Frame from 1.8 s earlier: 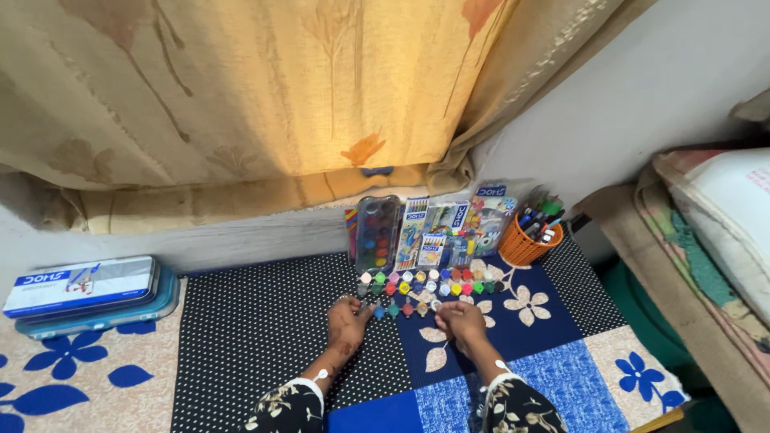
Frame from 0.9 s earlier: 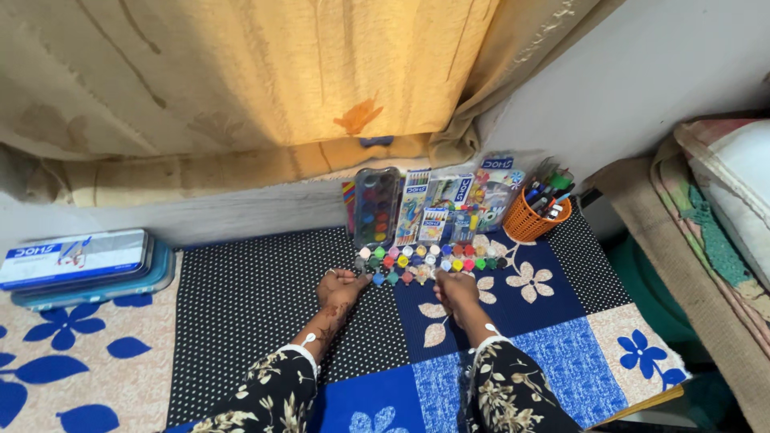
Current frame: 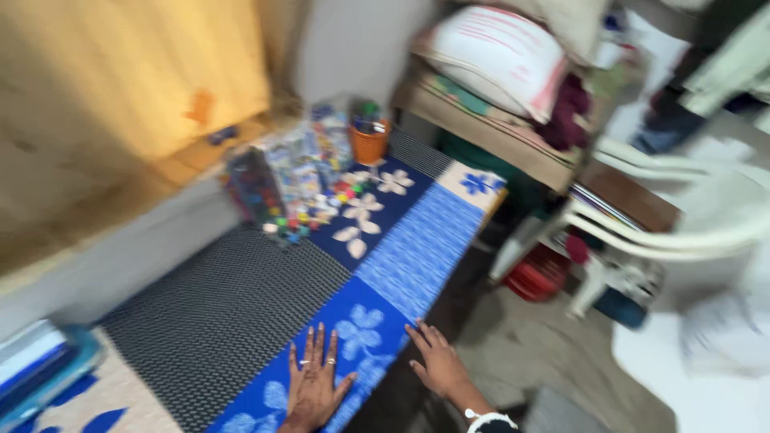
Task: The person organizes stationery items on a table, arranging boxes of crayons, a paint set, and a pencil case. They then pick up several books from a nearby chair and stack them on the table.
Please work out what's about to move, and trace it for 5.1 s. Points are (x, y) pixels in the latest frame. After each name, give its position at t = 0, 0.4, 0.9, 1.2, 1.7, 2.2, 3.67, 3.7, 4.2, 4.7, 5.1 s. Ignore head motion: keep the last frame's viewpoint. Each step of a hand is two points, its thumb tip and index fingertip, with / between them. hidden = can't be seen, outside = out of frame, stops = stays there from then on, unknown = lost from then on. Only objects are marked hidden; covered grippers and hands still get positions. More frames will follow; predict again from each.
brown patterned clipboard: (626, 198) (626, 198) (626, 198) (626, 198) (626, 198) (601, 193) (744, 143) (744, 140) (575, 99) (331, 224) (277, 298)
left hand: (354, 371)/(331, 329) (412, 385)/(396, 347) (518, 315)/(514, 311) (570, 238)/(565, 239) (598, 174)/(597, 180) (580, 170)/(577, 175) (618, 103)/(603, 108) (622, 93)/(608, 101) (467, 88)/(467, 104) (186, 278)/(213, 294) (139, 353)/(152, 361)
right hand: (414, 366)/(412, 329) (540, 425)/(547, 416) (611, 339)/(612, 334) (623, 293)/(619, 292) (617, 229)/(616, 230) (603, 237)/(611, 244) outside outside (671, 123)/(653, 126) (435, 181)/(422, 180) (345, 271)/(345, 269)

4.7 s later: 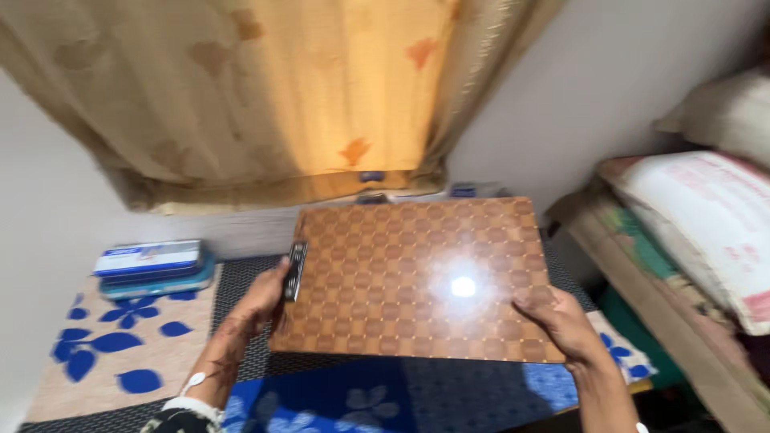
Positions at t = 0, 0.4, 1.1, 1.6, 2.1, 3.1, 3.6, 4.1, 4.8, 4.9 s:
brown patterned clipboard: (415, 280) (327, 306) (288, 306) (280, 307) (276, 300) (249, 316) (317, 260) stops
stack of blue and white pencil cases: (153, 268) (153, 268) (153, 268) (140, 272) (142, 274) (130, 275) (175, 265) stops
orange pen basket: (501, 224) (501, 224) (501, 224) (501, 224) (501, 224) (501, 224) (501, 224) (512, 229) (542, 227) (539, 226)
left hand: (288, 257)/(299, 279) (247, 289)/(252, 300) (227, 304)/(222, 301) (210, 290)/(219, 273) (212, 291)/(223, 278) (216, 285)/(222, 275) (416, 271)/(413, 258) (501, 261)/(495, 252) (509, 260)/(503, 246) (489, 263)/(486, 258)
right hand: (520, 298)/(512, 289) (398, 327)/(402, 325) (388, 315)/(396, 325) (384, 306)/(394, 327) (387, 295)/(394, 315) (368, 330)/(373, 344) (498, 251)/(524, 246) (492, 246)/(532, 227) (525, 243)/(555, 231) (522, 258)/(545, 248)

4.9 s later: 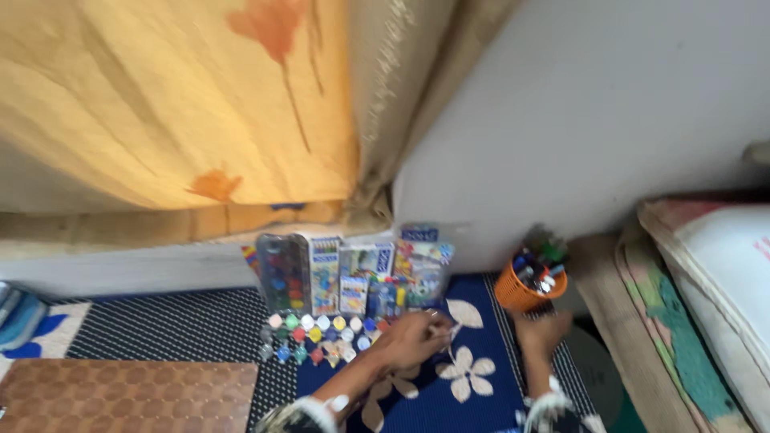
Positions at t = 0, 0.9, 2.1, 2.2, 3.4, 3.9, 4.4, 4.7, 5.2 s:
clear DOMS stationery pouch: (422, 263) (455, 258) (460, 254) stops
watercolour paint case: (283, 273) (283, 273) (283, 273) (283, 273) (308, 264) (335, 257) (324, 265) stops
bunch of crayon and colour pencil boxes: (355, 279) (355, 279) (360, 279) (363, 281) (375, 273) (397, 269) (397, 276) (400, 272) (392, 276)
left hand: (444, 340)/(444, 326) (315, 283)/(289, 255) (374, 249)/(384, 229) (366, 256)/(377, 236) (324, 300)/(317, 282) (349, 291)/(342, 273) (320, 299)/(305, 287) (369, 245)/(379, 226) (365, 246)/(374, 237)
right hand: (505, 306)/(538, 297) (458, 279)/(467, 265) (391, 302)/(400, 278) (387, 306)/(401, 271) (385, 296)/(398, 278) (409, 290)/(421, 273) (405, 301)/(439, 290) (416, 294)/(447, 284) (417, 299)/(451, 282)

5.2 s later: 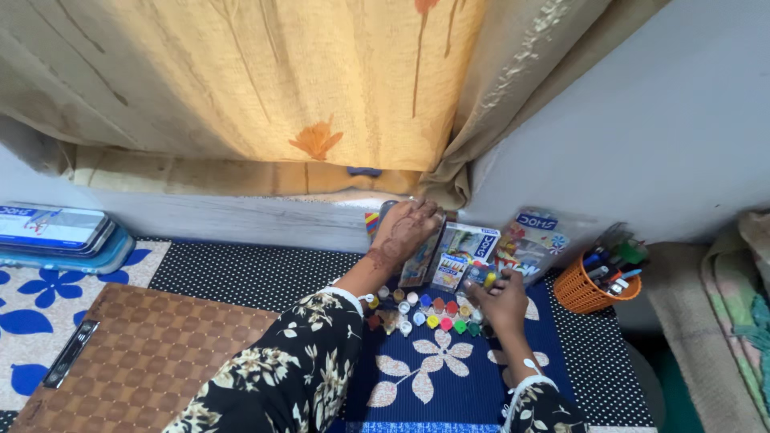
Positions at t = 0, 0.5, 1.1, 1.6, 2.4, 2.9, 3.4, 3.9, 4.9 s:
short strip of paint pots: (375, 322) (375, 322) (375, 322) (375, 322) (415, 335) (408, 326) (448, 340) (558, 317) (532, 299)
long double row of paint pots: (416, 309) (416, 309) (409, 309) (420, 298) (434, 295) (430, 295) (440, 303) (447, 302) (448, 302)
left hand: (430, 224)/(440, 216) (432, 220)/(441, 217) (349, 251)/(334, 230) (358, 283)/(347, 267) (425, 335)/(424, 303) (413, 333)/(421, 316) (447, 332)/(451, 313) (467, 335)/(478, 305) (437, 320)/(451, 305)
right hand: (467, 286)/(503, 276) (461, 294)/(494, 270) (475, 306)/(500, 302) (482, 303)/(489, 299) (463, 332)/(469, 308) (478, 318)/(482, 301) (469, 345)/(473, 303) (580, 332)/(586, 316) (517, 327)/(522, 324)

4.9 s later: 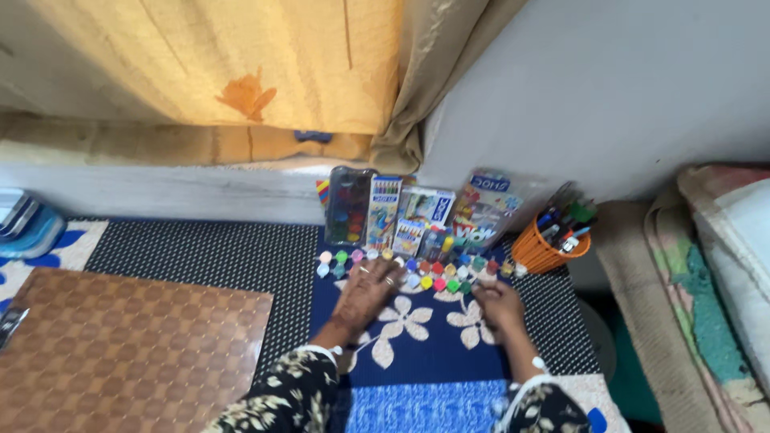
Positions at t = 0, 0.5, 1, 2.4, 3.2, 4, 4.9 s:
long double row of paint pots: (403, 271) (399, 275) (386, 265) stops
brown patterned clipboard: (126, 355) (126, 355) (104, 360) (148, 290) hidden hidden hidden
left hand: (392, 289)/(406, 273) (353, 291)/(367, 271) (85, 320)/(68, 312) (84, 309)/(36, 298) outside outside outside
right hand: (473, 291)/(478, 289) (468, 290)/(483, 280) (247, 347)/(265, 329) (260, 297)/(281, 263) outside outside outside

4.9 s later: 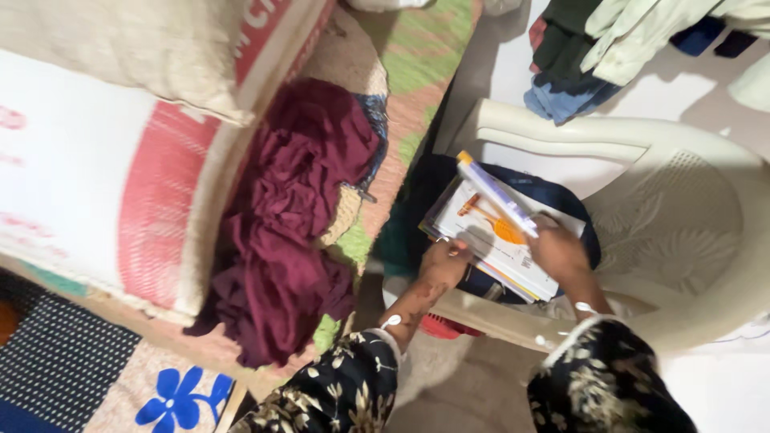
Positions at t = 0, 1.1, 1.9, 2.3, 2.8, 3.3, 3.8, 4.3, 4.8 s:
purple and yellow notebooks: (497, 196) outside outside outside outside outside outside hidden hidden
right hand: (528, 235)/(539, 224) outside outside outside outside outside outside (537, 274)/(549, 248) (514, 267)/(523, 253)

